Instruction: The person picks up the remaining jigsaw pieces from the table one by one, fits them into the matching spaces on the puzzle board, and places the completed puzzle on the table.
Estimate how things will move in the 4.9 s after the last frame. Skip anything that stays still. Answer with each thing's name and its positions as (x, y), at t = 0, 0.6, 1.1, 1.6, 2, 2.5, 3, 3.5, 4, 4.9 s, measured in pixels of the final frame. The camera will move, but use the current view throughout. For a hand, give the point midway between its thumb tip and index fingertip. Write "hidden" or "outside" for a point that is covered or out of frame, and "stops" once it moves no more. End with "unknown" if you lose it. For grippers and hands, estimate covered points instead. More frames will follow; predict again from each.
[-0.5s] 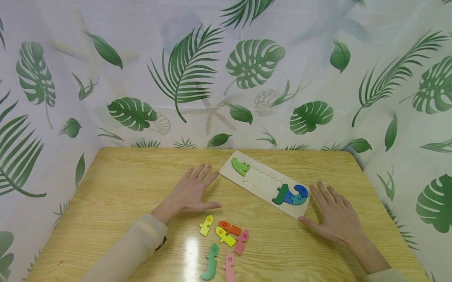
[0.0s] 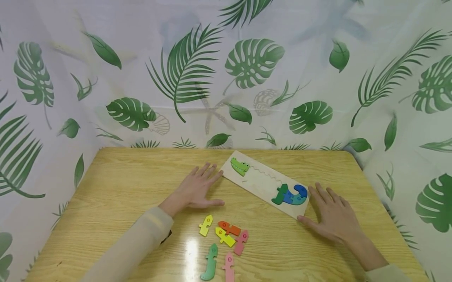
wooden crocodile puzzle board: (265, 185) (264, 185) (264, 185) (263, 185) (261, 184) (259, 184) (256, 183) (254, 182) (248, 181) (241, 181)
right hand: (304, 197) (304, 198) (303, 199) (302, 198) (299, 195) (298, 193) (296, 192) (295, 190) (292, 188) (285, 187)

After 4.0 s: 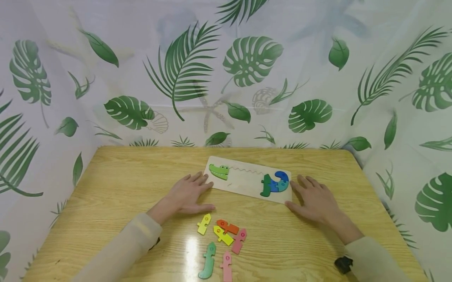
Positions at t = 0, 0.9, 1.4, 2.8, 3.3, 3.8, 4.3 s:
wooden crocodile puzzle board: (247, 180) (240, 180) (236, 181) (230, 188) (231, 191) stops
left hand: (222, 190) (217, 193) (214, 195) (208, 204) (209, 208) stops
right hand: (291, 187) (284, 186) (281, 186) (277, 189) stops

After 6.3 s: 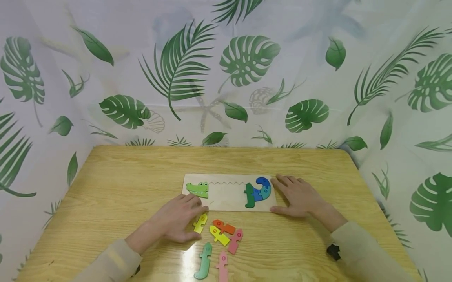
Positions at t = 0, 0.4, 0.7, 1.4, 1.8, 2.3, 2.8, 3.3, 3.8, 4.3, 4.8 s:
short yellow puzzle piece: (201, 224) (201, 224) (201, 224) (199, 225) (199, 224) (198, 225) (200, 223) (201, 218) (204, 208) (205, 202) (205, 197)
left hand: (215, 216) (215, 217) (214, 218) (213, 218) (212, 218) (211, 218) (212, 216) (213, 211) (214, 202) (216, 196) (216, 192)

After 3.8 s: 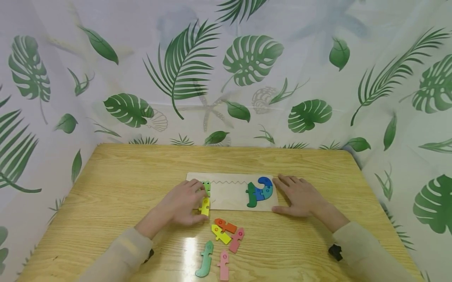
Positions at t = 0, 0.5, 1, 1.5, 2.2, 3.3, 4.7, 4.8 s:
short yellow puzzle piece: (206, 207) (207, 201) (207, 196) (209, 191) (210, 189) stops
left hand: (216, 201) (218, 195) (218, 191) (219, 187) (221, 185) stops

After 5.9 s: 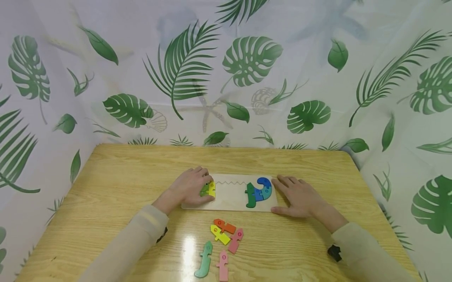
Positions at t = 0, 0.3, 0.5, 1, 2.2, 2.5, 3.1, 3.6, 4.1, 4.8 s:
left hand: (222, 185) (220, 185) (220, 187) (217, 192) (214, 213) (215, 221) (216, 239) (217, 247) stops

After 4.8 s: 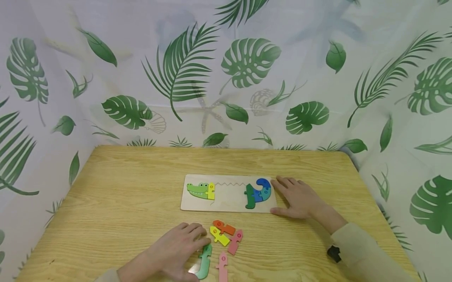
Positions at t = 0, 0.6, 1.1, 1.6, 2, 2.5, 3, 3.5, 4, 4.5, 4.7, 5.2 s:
green leg-shaped puzzle piece: (205, 262) (205, 261) (204, 261) (202, 256) (202, 248) (203, 241) (205, 233) (207, 224) (208, 216) (207, 208) (208, 205) (212, 200)
left hand: (217, 250) (217, 251) (216, 250) (214, 245) (214, 239) (214, 231) (216, 223) (217, 216) (218, 208) (216, 202) (217, 198) (220, 193)

